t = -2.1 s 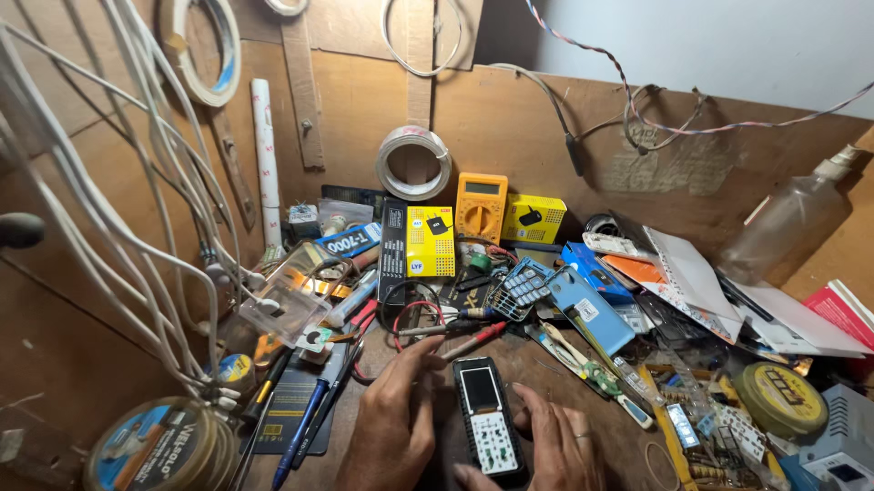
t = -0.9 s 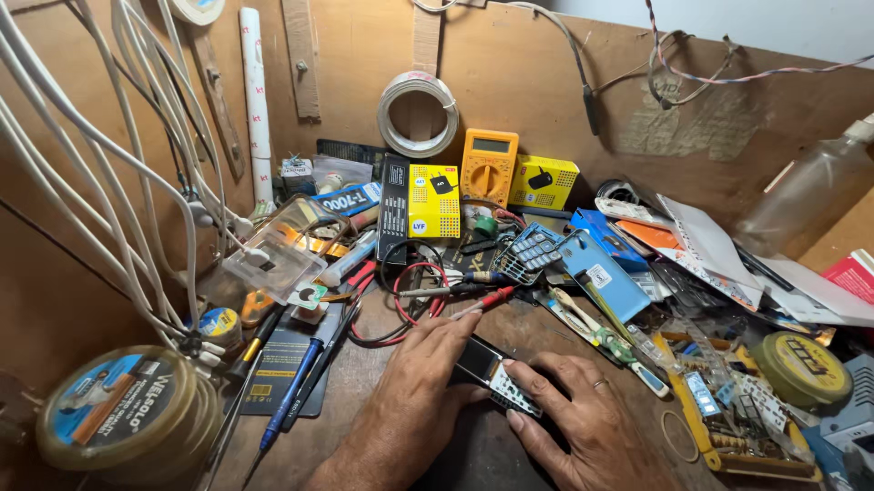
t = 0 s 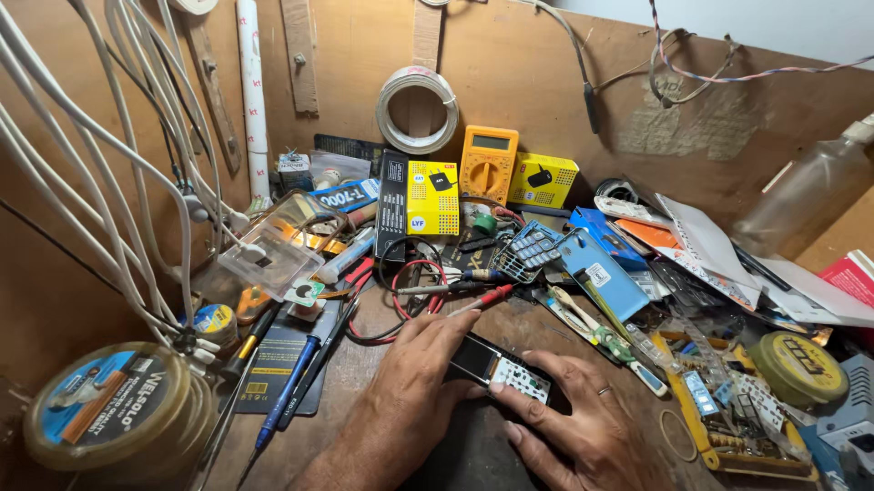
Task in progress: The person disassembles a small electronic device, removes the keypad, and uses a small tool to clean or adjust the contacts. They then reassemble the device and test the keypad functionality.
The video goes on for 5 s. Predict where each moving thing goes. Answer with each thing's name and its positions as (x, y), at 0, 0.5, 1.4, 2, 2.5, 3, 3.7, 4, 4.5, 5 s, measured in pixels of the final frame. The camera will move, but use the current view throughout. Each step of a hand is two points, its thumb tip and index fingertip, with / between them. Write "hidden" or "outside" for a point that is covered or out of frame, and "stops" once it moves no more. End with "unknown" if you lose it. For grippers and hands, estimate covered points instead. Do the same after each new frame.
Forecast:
black phone body with exposed white keypad board: (498, 371) (502, 370) (497, 369) (491, 350) stops
blue phone front cover: (527, 252) (527, 252) (527, 252) (527, 252) (527, 252) (540, 252) (478, 227) (391, 308) stops
rubber phone keypad: (533, 250) (533, 250) (533, 250) (533, 250) (533, 250) (544, 249) (481, 224) (400, 305) (392, 304) (384, 305)
green and cream toothbrush: (590, 326) (590, 326) (590, 326) (590, 326) (588, 324) (596, 325) (622, 338) (634, 346) (615, 345) (603, 341)
left hand: (473, 388)/(474, 310) (470, 387)/(473, 314) (468, 383)/(469, 311) (481, 378)/(477, 303) (472, 377)/(488, 295) (512, 261)/(514, 245) (473, 237)/(453, 214) (386, 308)/(370, 277) (393, 327)/(363, 290) (399, 331)/(365, 291)
right hand: (513, 435)/(500, 393) (516, 431)/(509, 380) (532, 414)/(532, 371) (532, 379)/(536, 338) (592, 341)/(591, 326) (591, 341)/(595, 327) (616, 340)/(615, 325) (631, 346)/(641, 333) (605, 348)/(623, 333) (592, 349)/(613, 335)

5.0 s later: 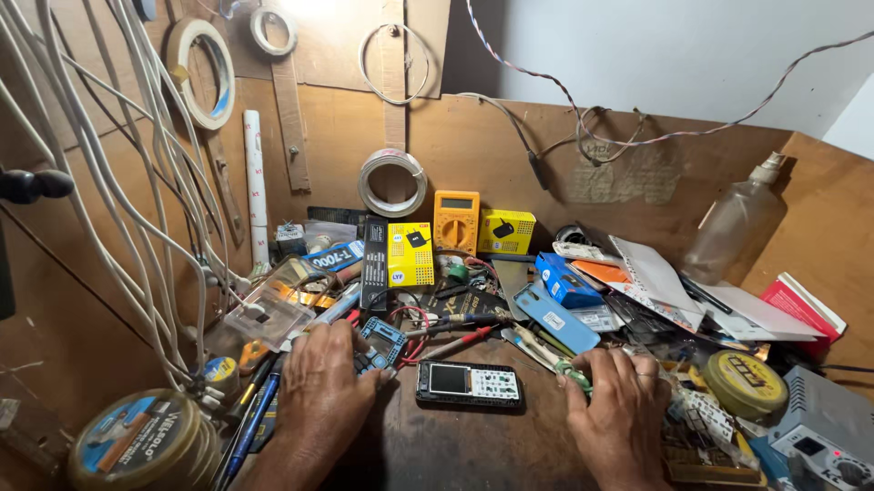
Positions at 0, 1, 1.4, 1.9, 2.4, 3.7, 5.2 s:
blue phone front cover: (373, 351) (350, 354) stops
rubber phone keypad: (371, 351) (455, 270) (461, 269) (465, 272) (459, 269) (451, 276) (465, 286)
green and cream toothbrush: (571, 372) (554, 284) (478, 275) (490, 271) (478, 276) (473, 294) (494, 288)
left hand: (386, 374)/(355, 340) (456, 277)/(457, 250) (465, 281)/(470, 258) (469, 281)/(474, 258) (470, 280)/(474, 253) (447, 277)/(455, 263) (466, 288)/(469, 267)
right hand: (564, 381)/(581, 367) (549, 290)/(552, 273) (476, 291)/(465, 249) (481, 284)/(474, 246) (479, 291)/(469, 253) (476, 310)/(462, 269) (490, 303)/(486, 266)

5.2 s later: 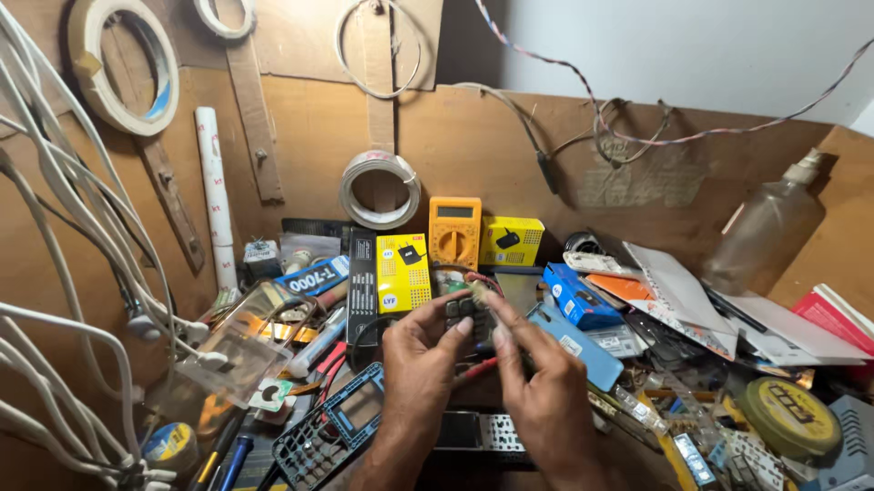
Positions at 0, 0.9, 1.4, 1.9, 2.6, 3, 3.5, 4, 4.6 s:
rubber phone keypad: (467, 318) (465, 314) (471, 306) (472, 315) (473, 314) (463, 320) (442, 312) (463, 326) (462, 323)
green and cream toothbrush: (505, 327) (485, 334) (526, 316) (503, 325) (512, 321) (488, 332) (488, 355) (490, 332) (484, 332)
left hand: (468, 317)/(469, 291) (467, 332)/(469, 300) (456, 310)/(455, 284) (464, 323)/(467, 306) (464, 320)/(468, 302) (450, 311)/(459, 297) (429, 304)/(436, 291) (448, 318)/(457, 306) (446, 316)/(453, 305)
right hand: (498, 339)/(492, 294) (487, 349)/(475, 306) (518, 329)/(525, 285) (498, 337)/(489, 291) (507, 330)/(504, 290) (486, 343)/(476, 299) (485, 367)/(468, 324) (489, 347)/(475, 300) (484, 340)/(471, 297)

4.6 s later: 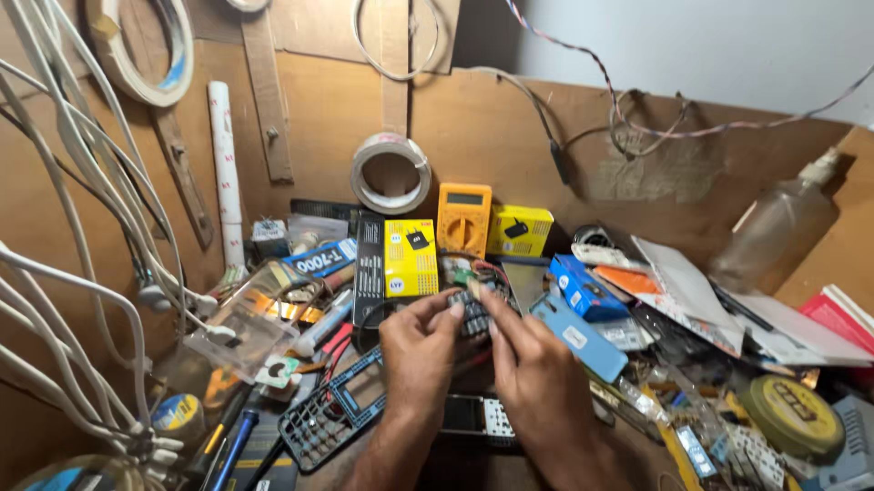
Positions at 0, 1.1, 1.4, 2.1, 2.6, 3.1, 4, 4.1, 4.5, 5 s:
green and cream toothbrush: (494, 322) (499, 329) (485, 338) (500, 336) (516, 326) (505, 338) (500, 335) (508, 316) (490, 335) (502, 328)
left hand: (456, 306)/(463, 295) (468, 314)/(474, 297) (469, 314)/(474, 295) (470, 314)/(476, 296) (460, 308)/(464, 290) (441, 303)/(445, 289) (460, 307)/(452, 278) (466, 313)/(462, 287) (464, 312)/(470, 291) (474, 316)/(477, 298)
right hand: (494, 330)/(483, 287) (495, 339)/(481, 293) (483, 354)/(468, 308) (497, 350)/(487, 307) (507, 338)/(501, 297) (501, 348)/(490, 306) (494, 345)/(486, 305) (506, 325)/(500, 288) (488, 345)/(475, 301) (498, 342)/(490, 295)

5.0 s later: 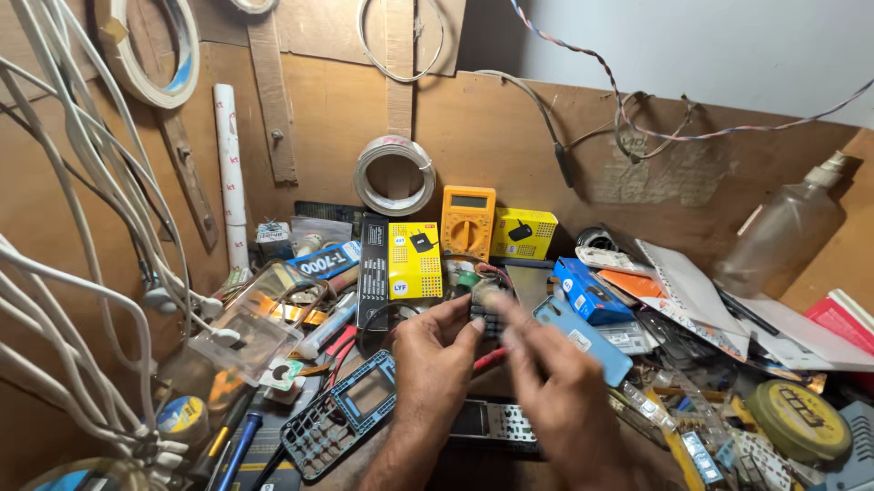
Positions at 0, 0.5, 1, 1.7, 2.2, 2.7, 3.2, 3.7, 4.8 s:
rubber phone keypad: (486, 316) (498, 320) (486, 307) (475, 303) (476, 319) (457, 298) (462, 308) (460, 312) (465, 303)
green and cream toothbrush: (511, 329) (522, 326) (534, 321) (539, 324) (504, 334) (527, 328) (519, 334) (511, 340) (532, 327)
left hand: (482, 317)/(484, 299) (490, 322)/(485, 300) (478, 313)/(479, 293) (471, 308)/(462, 279) (464, 310)/(474, 291) (452, 295)/(451, 278) (459, 305)/(458, 287) (455, 308)/(457, 291) (456, 306)/(445, 287)
right hand: (506, 343)/(499, 296) (521, 344)/(506, 294) (530, 330)/(526, 291) (528, 334)/(529, 294) (504, 349)/(492, 303) (521, 346)/(513, 307) (510, 344)/(503, 305) (508, 352)/(501, 314) (526, 343)/(526, 302)

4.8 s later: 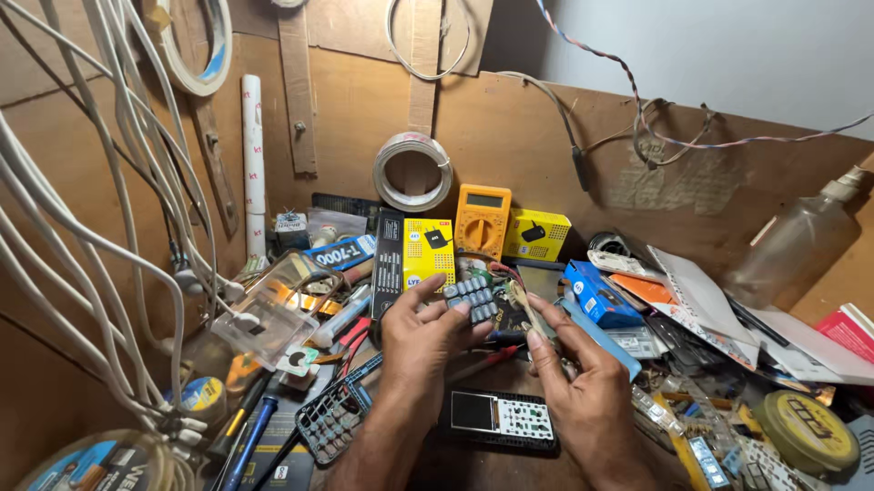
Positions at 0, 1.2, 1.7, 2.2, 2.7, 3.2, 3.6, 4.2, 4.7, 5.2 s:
rubber phone keypad: (471, 300) (501, 320) (503, 317) (482, 300) (460, 305) (479, 316) (483, 315) (483, 297) (477, 302) (489, 309)
green and cream toothbrush: (538, 326) (535, 325) (537, 328) (539, 323) (525, 340) (528, 324) (532, 329) (514, 344) (521, 335) (523, 336)
left hand: (462, 302)/(451, 284) (488, 325)/(500, 299) (490, 324)/(501, 299) (472, 302)/(467, 276) (453, 304)/(456, 281) (471, 310)/(475, 288) (474, 309)/(479, 291) (466, 302)/(467, 282) (464, 301)/(472, 283) (470, 306)/(477, 286)
right hand: (532, 342)/(532, 301) (526, 332)/(522, 289) (526, 332)/(519, 287) (530, 338)/(532, 294) (522, 357)/(507, 318) (522, 339)/(513, 303) (526, 342)/(517, 304) (509, 353)/(502, 311) (518, 352)/(503, 307) (528, 355)/(505, 302)

